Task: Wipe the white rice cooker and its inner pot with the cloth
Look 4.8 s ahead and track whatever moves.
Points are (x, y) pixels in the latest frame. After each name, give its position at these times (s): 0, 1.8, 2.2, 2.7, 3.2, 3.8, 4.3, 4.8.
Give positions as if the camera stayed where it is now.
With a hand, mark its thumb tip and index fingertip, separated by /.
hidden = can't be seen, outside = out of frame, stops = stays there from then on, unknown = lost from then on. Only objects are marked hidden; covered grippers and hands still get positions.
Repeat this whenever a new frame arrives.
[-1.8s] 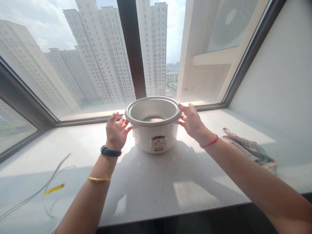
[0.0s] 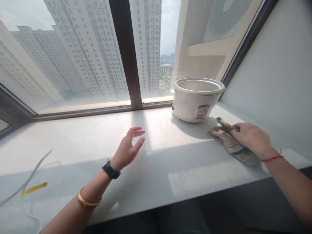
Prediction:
pink patterned cloth: (235, 143) (223, 142) (213, 144) (215, 145) (214, 146) (212, 147) (224, 150) (230, 149)
left hand: (144, 137)/(143, 129) (136, 143)/(137, 140) (138, 144)/(140, 142) (138, 144)/(140, 143) (138, 144)/(140, 143) (137, 145)/(139, 144) stops
right hand: (231, 130)/(232, 131) (227, 127)/(226, 123) (212, 133)/(213, 131) (215, 133)/(218, 135) unknown

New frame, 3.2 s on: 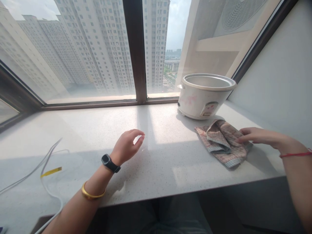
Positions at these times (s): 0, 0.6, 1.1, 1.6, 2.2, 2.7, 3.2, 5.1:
pink patterned cloth: (219, 143) (217, 144) (229, 148) (236, 147) (230, 140) (245, 140) (224, 142) hidden

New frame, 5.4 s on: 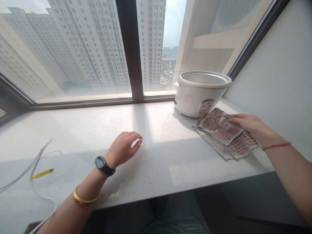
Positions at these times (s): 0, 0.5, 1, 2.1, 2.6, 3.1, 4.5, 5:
pink patterned cloth: (225, 133) (221, 138) (220, 133) (158, 150) (169, 148) (137, 79) (143, 146) (154, 143)
left hand: (141, 141)/(142, 141) (141, 141)/(142, 141) (140, 141)/(141, 141) (153, 151)/(156, 144) (149, 115)/(144, 114) (88, 42)/(84, 48) (110, 128)/(107, 132) (130, 109)/(127, 108)
right hand: (229, 120)/(226, 118) (211, 129)/(213, 131) (200, 131)/(204, 129) (171, 158)/(168, 149) (187, 118)/(187, 116) (185, 50)/(178, 56) (109, 198)/(111, 188) (133, 165)/(133, 154)

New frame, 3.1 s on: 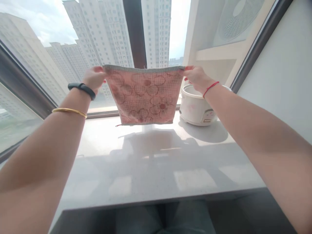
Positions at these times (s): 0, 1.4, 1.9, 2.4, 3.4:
pink patterned cloth: (145, 95) (152, 152) (162, 148) (173, 153) (170, 146)
left hand: (112, 73)/(108, 76) (123, 135)/(121, 139) (139, 118)/(137, 118) (179, 120)/(175, 118) (157, 133)/(157, 128)
right hand: (185, 70)/(179, 75) (123, 194)/(124, 186) (142, 167)/(142, 157) (190, 169)/(187, 166) (178, 134)/(174, 127)

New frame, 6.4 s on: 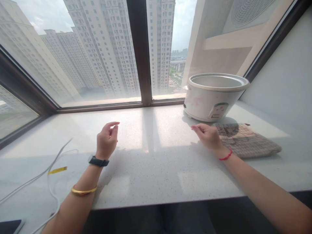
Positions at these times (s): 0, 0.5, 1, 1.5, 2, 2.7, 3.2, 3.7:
left hand: (118, 127)/(119, 124) (124, 131)/(126, 132) (127, 133)/(128, 134) (129, 133)/(130, 136) (130, 134)/(131, 136) (132, 135)/(132, 138) (133, 136)/(132, 139) (134, 137)/(133, 140)
right hand: (193, 125)/(193, 131) (199, 122)/(200, 133) (203, 123)/(203, 130) (204, 122)/(205, 130) stops

